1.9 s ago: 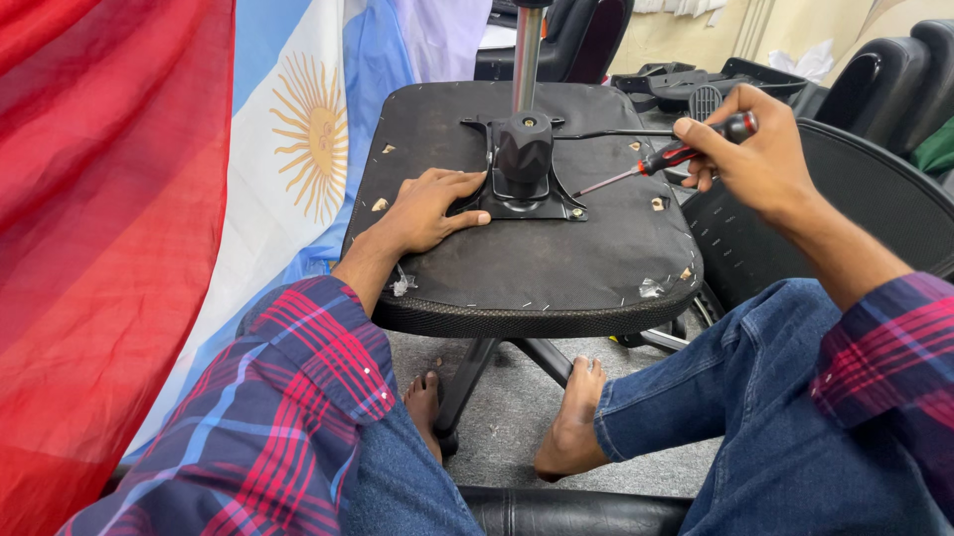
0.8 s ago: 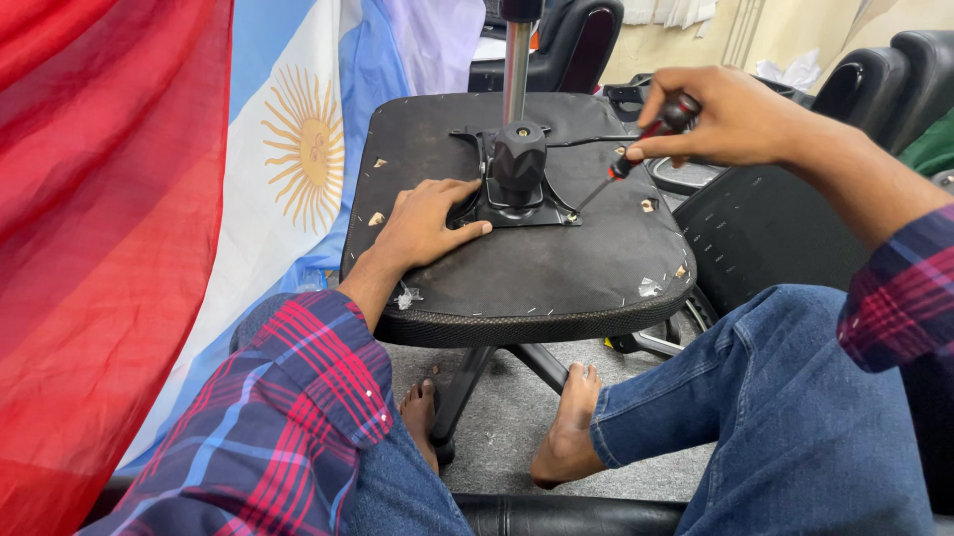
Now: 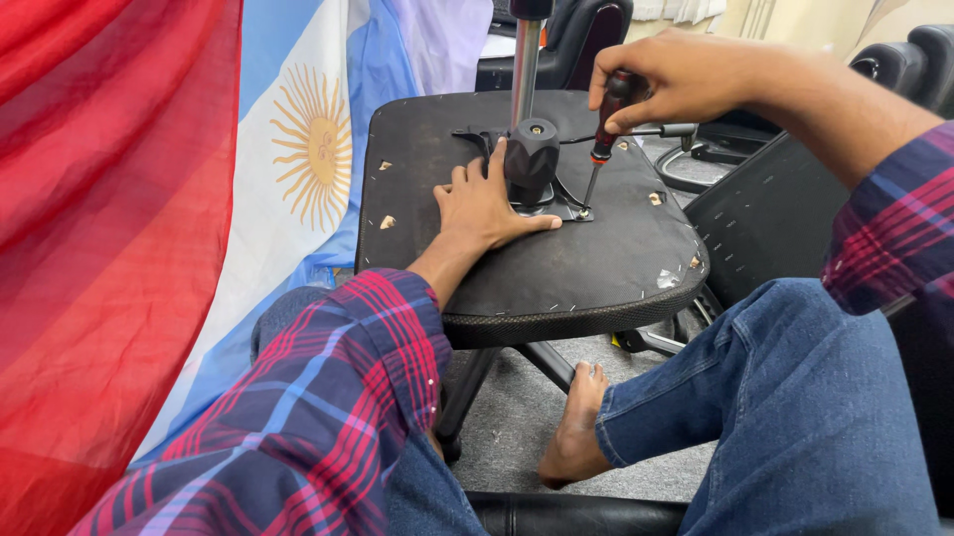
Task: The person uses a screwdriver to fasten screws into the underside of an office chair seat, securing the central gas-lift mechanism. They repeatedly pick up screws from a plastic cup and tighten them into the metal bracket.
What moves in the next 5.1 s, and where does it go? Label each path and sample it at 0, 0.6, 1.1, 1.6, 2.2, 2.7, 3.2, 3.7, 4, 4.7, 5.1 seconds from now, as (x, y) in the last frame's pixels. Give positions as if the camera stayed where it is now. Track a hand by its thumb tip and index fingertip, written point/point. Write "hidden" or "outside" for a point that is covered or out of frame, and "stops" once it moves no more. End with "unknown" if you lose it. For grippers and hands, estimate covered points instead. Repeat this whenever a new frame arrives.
left hand: (557, 231)/(496, 141) (558, 158)/(535, 120) (557, 162)/(539, 122) (556, 164)/(536, 123) (555, 163)/(535, 123) (553, 163)/(538, 133) stops
right hand: (611, 132)/(602, 109) (614, 129)/(600, 104) (595, 124)/(608, 106) (602, 109)/(598, 104) (609, 134)/(609, 111) (612, 130)/(627, 116) (614, 133)/(603, 110) (603, 127)/(622, 119) (628, 142)/(620, 126) (616, 133)/(605, 108) (614, 127)/(616, 111)

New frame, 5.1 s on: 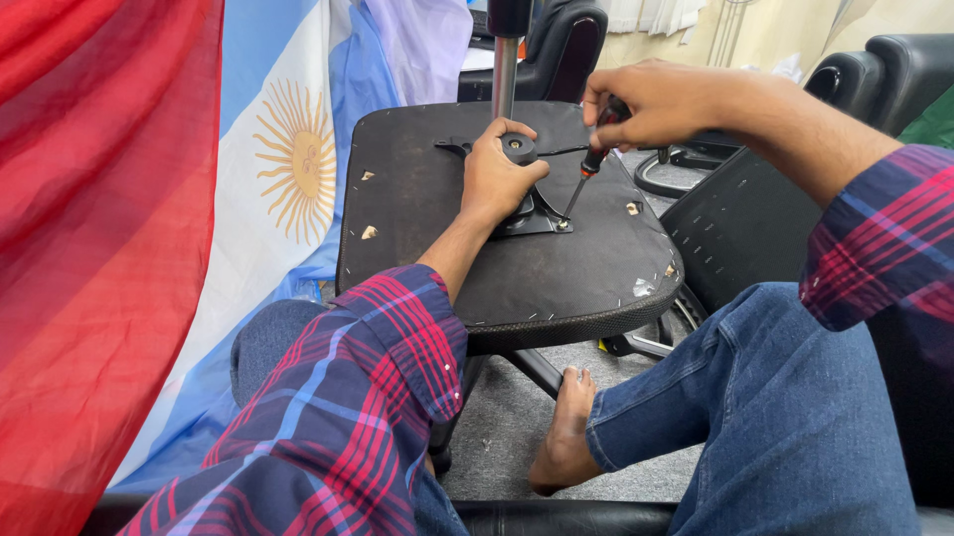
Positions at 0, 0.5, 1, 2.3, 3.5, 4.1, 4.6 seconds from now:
red and black screwdriver: (593, 156) (581, 154) (575, 156) (573, 156) (577, 158) (580, 157) (588, 160)
right hand: (597, 138)/(598, 122) (573, 135)/(586, 120) (576, 147)/(556, 118) (570, 153)/(563, 128) (570, 144)/(576, 125) (580, 148)/(575, 128) (603, 154)/(589, 130)

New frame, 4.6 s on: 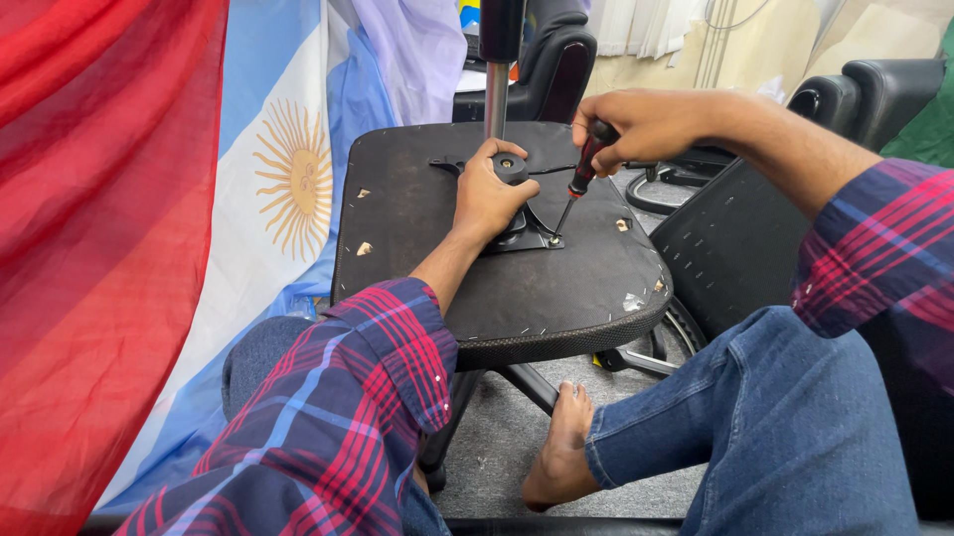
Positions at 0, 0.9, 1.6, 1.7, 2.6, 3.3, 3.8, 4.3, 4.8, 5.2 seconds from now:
right hand: (598, 170)/(584, 147) (588, 171)/(574, 145) (582, 162)/(563, 135) (581, 162)/(562, 135) (586, 166)/(573, 143) (575, 165)/(573, 146) (581, 153)/(578, 139) (569, 148)/(581, 138) (582, 153)/(568, 131) (572, 152)/(578, 139)

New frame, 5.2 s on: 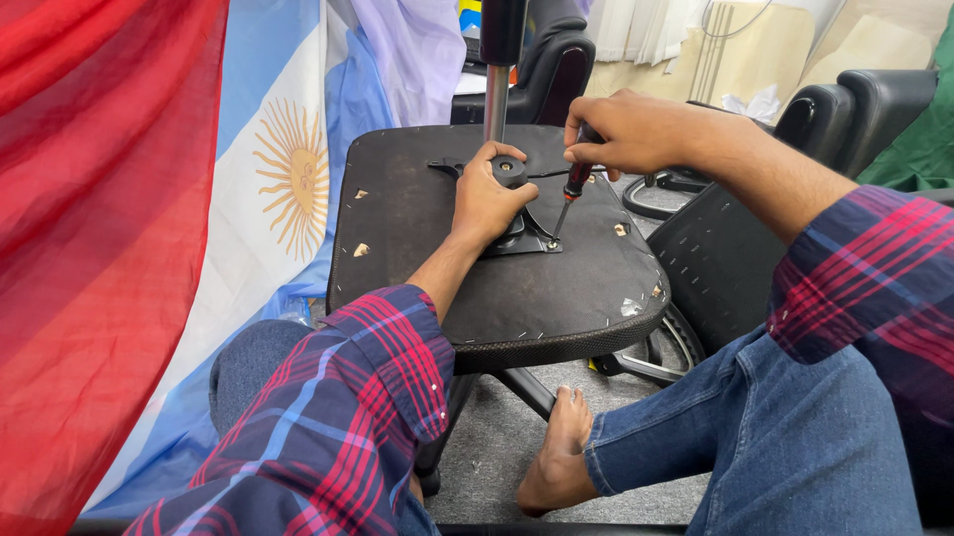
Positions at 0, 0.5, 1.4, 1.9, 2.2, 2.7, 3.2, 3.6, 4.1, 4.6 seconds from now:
right hand: (571, 156)/(578, 144) (571, 169)/(562, 143) (562, 160)/(576, 148) (579, 170)/(572, 143) (568, 163)/(573, 143) (590, 170)/(581, 146) (583, 167)/(593, 151) (577, 182)/(572, 160) (579, 160)/(590, 136) (578, 171)/(576, 147)

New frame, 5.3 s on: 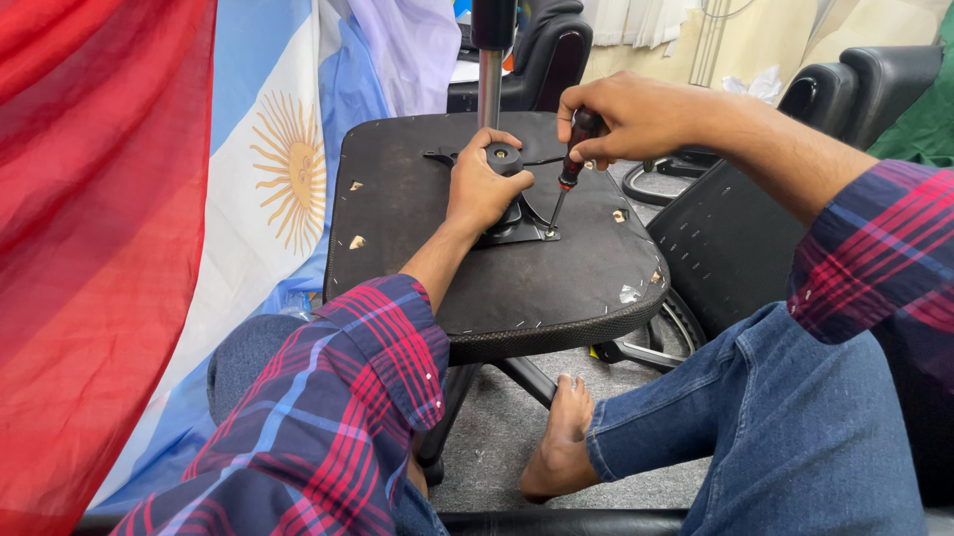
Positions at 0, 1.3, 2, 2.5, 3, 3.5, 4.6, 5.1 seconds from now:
red and black screwdriver: (571, 168) (559, 168) (538, 179) (559, 177) (575, 160) (574, 160) (588, 154) (587, 158)
small metal screw: (550, 232) (548, 235) (518, 251) (537, 248) (565, 227) (557, 227) (564, 215) (563, 216)
left hand: (527, 181)/(513, 149) (522, 181)/(512, 151) (494, 190)/(490, 150) (515, 182)/(504, 148) (542, 174)/(517, 144) (418, 223)/(363, 169) (532, 193)/(521, 127) (537, 192)/(517, 129)
right hand: (574, 157)/(572, 140) (565, 158)/(550, 131) (541, 166)/(537, 150) (560, 164)/(555, 144) (565, 146)/(574, 126) (575, 149)/(575, 128) (600, 148)/(586, 127) (589, 154)/(607, 129)

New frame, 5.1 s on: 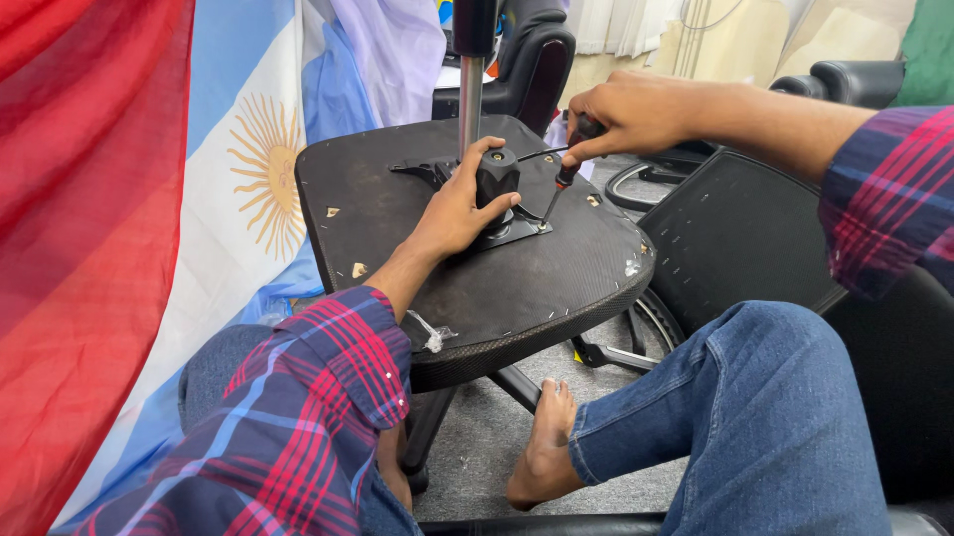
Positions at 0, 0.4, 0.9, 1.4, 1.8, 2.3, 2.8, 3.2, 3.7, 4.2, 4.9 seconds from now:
red and black screwdriver: (568, 168) (569, 157) (575, 157) (570, 162) (566, 160) (611, 143) (554, 202) (537, 163) (529, 169) (534, 178) (352, 210)
left hand: (518, 202)/(498, 139) (520, 194)/(497, 133) (516, 188)/(485, 134) (516, 189)/(485, 135) (517, 190)/(487, 134) (489, 241)/(454, 159) (464, 259)/(459, 211) (452, 246)/(454, 214) (445, 244)/(450, 242) (449, 244)/(447, 235) (255, 316)/(258, 296)
right hand: (568, 165)/(588, 140) (559, 138)/(611, 133) (588, 143)/(588, 133) (584, 161)/(580, 143) (565, 152)/(599, 141) (627, 133)/(641, 152) (562, 218)/(547, 226) (482, 206)/(510, 205) (479, 207)/(514, 214) (493, 216)/(520, 217) (298, 278)/(332, 271)

